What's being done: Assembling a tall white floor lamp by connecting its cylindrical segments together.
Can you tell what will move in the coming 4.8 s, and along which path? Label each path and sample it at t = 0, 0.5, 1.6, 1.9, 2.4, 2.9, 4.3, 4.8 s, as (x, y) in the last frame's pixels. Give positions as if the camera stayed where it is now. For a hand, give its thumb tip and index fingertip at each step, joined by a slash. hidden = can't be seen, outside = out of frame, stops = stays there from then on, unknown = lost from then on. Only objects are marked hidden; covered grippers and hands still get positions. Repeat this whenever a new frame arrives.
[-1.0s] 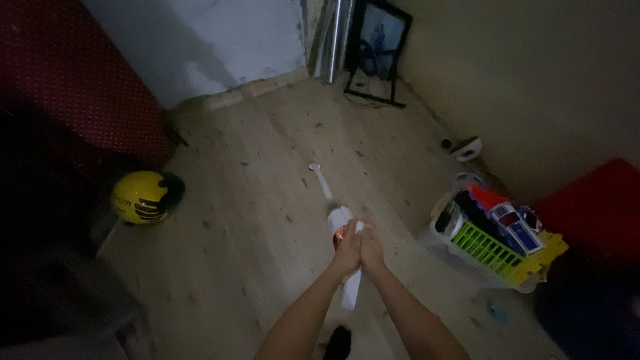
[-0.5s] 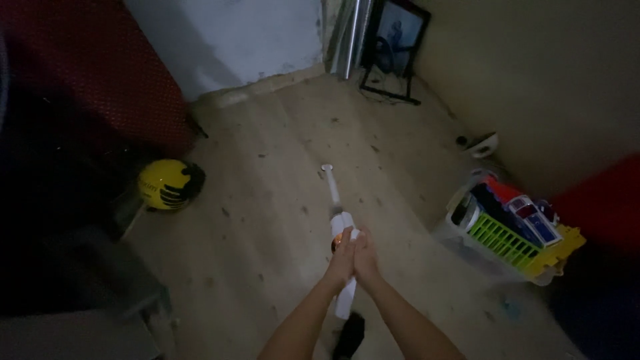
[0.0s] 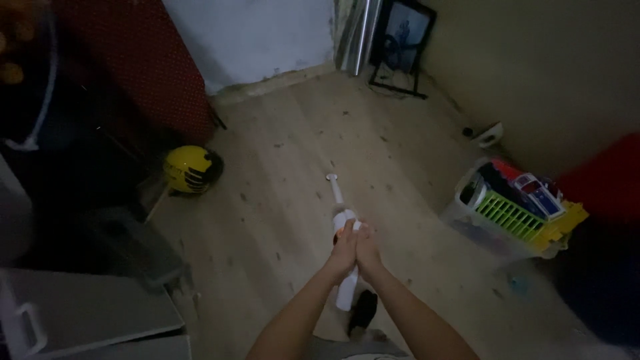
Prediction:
white stick vacuum cleaner: (344, 220) (340, 220) (353, 173) (352, 189) (328, 241) (316, 228) (318, 209) (314, 261)
left hand: (354, 228)/(356, 218) (354, 232)/(354, 222) (368, 182)/(363, 176) (364, 199)/(360, 190) (337, 254)/(336, 240) (322, 241)/(319, 232) (331, 217)/(327, 209) (329, 273)/(322, 258)
right hand: (363, 224)/(358, 221) (361, 226)/(351, 224) (372, 180)/(365, 181) (372, 193)/(363, 192) (339, 242)/(336, 240) (321, 228)/(316, 234) (329, 206)/(324, 214) (325, 256)/(319, 261)

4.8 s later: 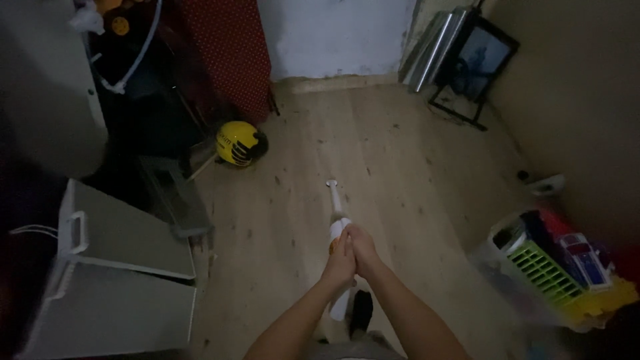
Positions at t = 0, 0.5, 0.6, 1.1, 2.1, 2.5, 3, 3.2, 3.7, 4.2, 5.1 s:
white stick vacuum cleaner: (339, 227) (337, 212) (337, 205) (336, 170) (316, 183) (300, 219) (301, 226) (308, 210) (308, 179) (299, 182) (277, 269)
left hand: (350, 239)/(347, 227) (347, 219)/(349, 214) (346, 213)/(346, 206) (347, 177)/(344, 173) (325, 189)/(323, 183) (309, 225)/(310, 217) (311, 235)/(309, 226) (317, 218)/(316, 212) (321, 185)/(316, 178) (308, 188)/(306, 183) (285, 277)/(285, 262)
right hand: (350, 225)/(344, 229) (346, 212)/(340, 219) (347, 205)/(339, 213) (346, 172)/(341, 178) (325, 182)/(318, 190) (310, 214)/(304, 222) (311, 224)/(306, 231) (319, 211)/(313, 217) (320, 180)/(315, 187) (308, 184)/(305, 190) (291, 258)/(286, 265)

